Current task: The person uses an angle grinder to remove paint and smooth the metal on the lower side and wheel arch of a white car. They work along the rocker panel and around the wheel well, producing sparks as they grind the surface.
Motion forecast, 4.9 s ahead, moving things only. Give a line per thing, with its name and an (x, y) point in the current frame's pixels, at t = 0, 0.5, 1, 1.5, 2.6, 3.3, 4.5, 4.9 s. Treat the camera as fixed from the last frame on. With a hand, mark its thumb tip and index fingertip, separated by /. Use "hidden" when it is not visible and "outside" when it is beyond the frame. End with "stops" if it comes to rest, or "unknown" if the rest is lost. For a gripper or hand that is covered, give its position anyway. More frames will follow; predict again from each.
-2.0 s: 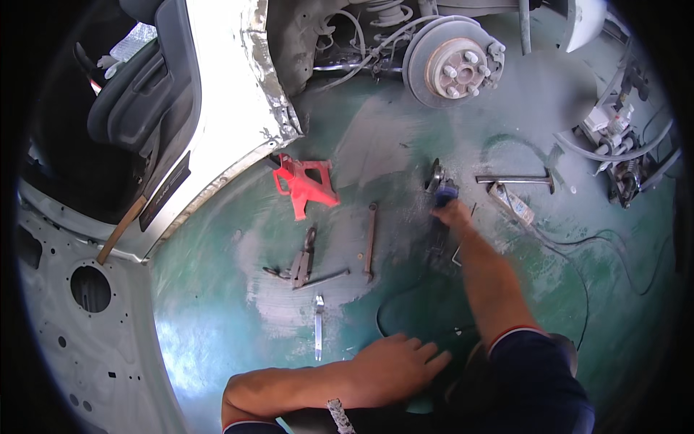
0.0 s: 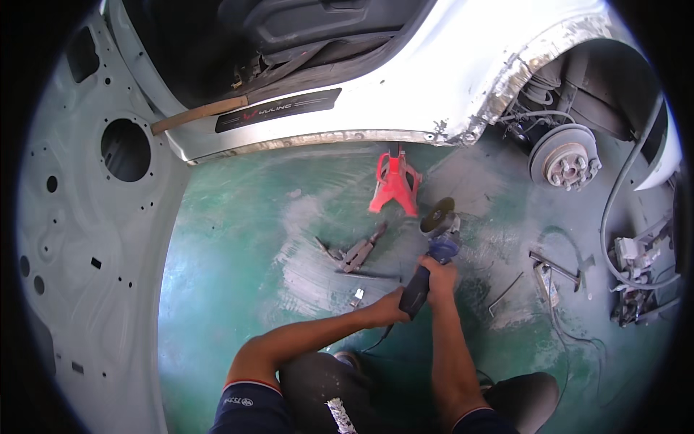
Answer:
blue angle grinder: (432, 260) (410, 226) (399, 219) (396, 199) (397, 186) stops
left hand: (409, 320)/(408, 298) (404, 301)/(403, 274) (395, 234)/(391, 230) (412, 200)/(406, 202) (413, 190)/(403, 192) stops
right hand: (423, 256)/(427, 256) (393, 237)/(416, 231) (384, 229)/(409, 222) (388, 206)/(408, 202) (387, 196)/(406, 192) (388, 195)/(407, 188) (388, 199)/(407, 192) (387, 200)/(407, 194)

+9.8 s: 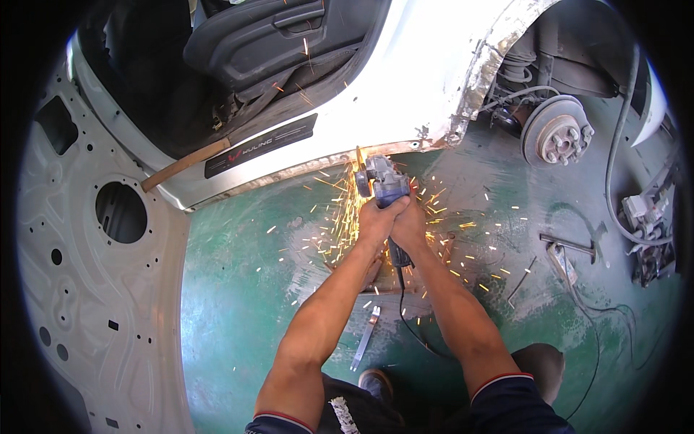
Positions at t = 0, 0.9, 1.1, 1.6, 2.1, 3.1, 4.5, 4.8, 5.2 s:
blue angle grinder: (390, 194) (389, 193) (389, 194) (389, 194) (390, 196) (406, 223) (393, 197) stops
left hand: (406, 199)/(397, 202) (405, 196)/(397, 199) (405, 198)/(396, 202) (404, 198)/(396, 202) (405, 200)/(396, 204) (419, 227)/(411, 227) (408, 200)/(400, 203) stops
right hand: (384, 207)/(399, 199) (382, 203)/(398, 198) (381, 205)/(397, 200) (381, 205)/(397, 202) (381, 208)/(398, 204) (398, 235)/(411, 228) (384, 210)/(402, 200) stops

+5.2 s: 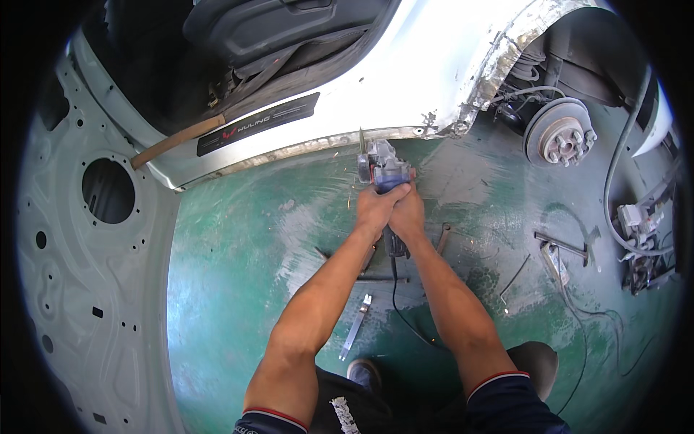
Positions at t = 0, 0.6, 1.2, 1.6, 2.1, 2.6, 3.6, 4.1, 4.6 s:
right hand: (380, 196)/(399, 186) (379, 195)/(402, 173) (379, 192)/(403, 173) (378, 191)/(403, 176) (379, 191)/(406, 171) (380, 193)/(400, 183) stops

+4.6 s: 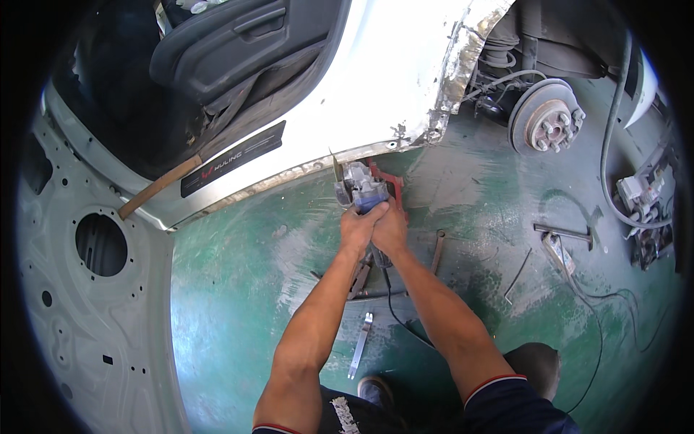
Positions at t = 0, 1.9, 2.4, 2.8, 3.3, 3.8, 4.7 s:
blue angle grinder: (370, 200) (373, 202) (369, 197) (367, 193) (367, 190) (368, 190) (431, 250)
left hand: (385, 204)/(377, 206) (388, 208)/(382, 210) (385, 201)/(377, 204) (384, 196)/(377, 202) (384, 194)/(376, 200) (383, 197)/(375, 203) (441, 258)/(430, 260)
right hand: (365, 211)/(384, 199) (366, 222)/(386, 202) (361, 213)/(381, 194) (359, 211)/(381, 188) (358, 208)/(381, 196) (359, 210)/(380, 197) (421, 261)/(428, 254)

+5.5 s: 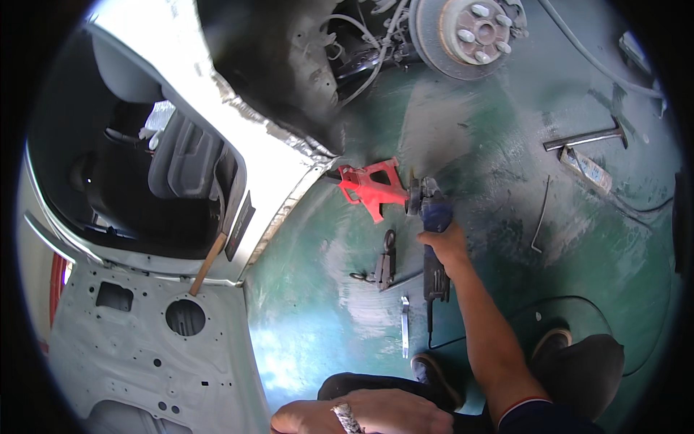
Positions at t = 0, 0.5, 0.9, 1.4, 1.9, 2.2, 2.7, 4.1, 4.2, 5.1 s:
blue angle grinder: (436, 226) (440, 228) (440, 235) (439, 230) (436, 236) (434, 239) (436, 233) (443, 194) (447, 197) (416, 210)
lit cigarette: (347, 419) (371, 384) (389, 355) (458, 281) (450, 281) (432, 288) (416, 397) (265, 260) (259, 251) (227, 69)
left hand: outside/(416, 429) outside/(468, 428) (467, 367)/(475, 319) (473, 320)/(472, 267) (461, 317)/(460, 270) (456, 317)/(453, 269) (509, 369)/(529, 301) (311, 265)/(286, 221) (302, 252)/(277, 209) (288, 111)/(289, 75)
right hand: (420, 237)/(431, 226) (424, 237)/(433, 231) (424, 243)/(432, 240) (424, 239)/(429, 236) (423, 246)/(425, 244) (421, 248)/(424, 247) (423, 239)/(425, 238) (428, 202)/(441, 195) (429, 207)/(443, 200) (412, 231)/(428, 214)

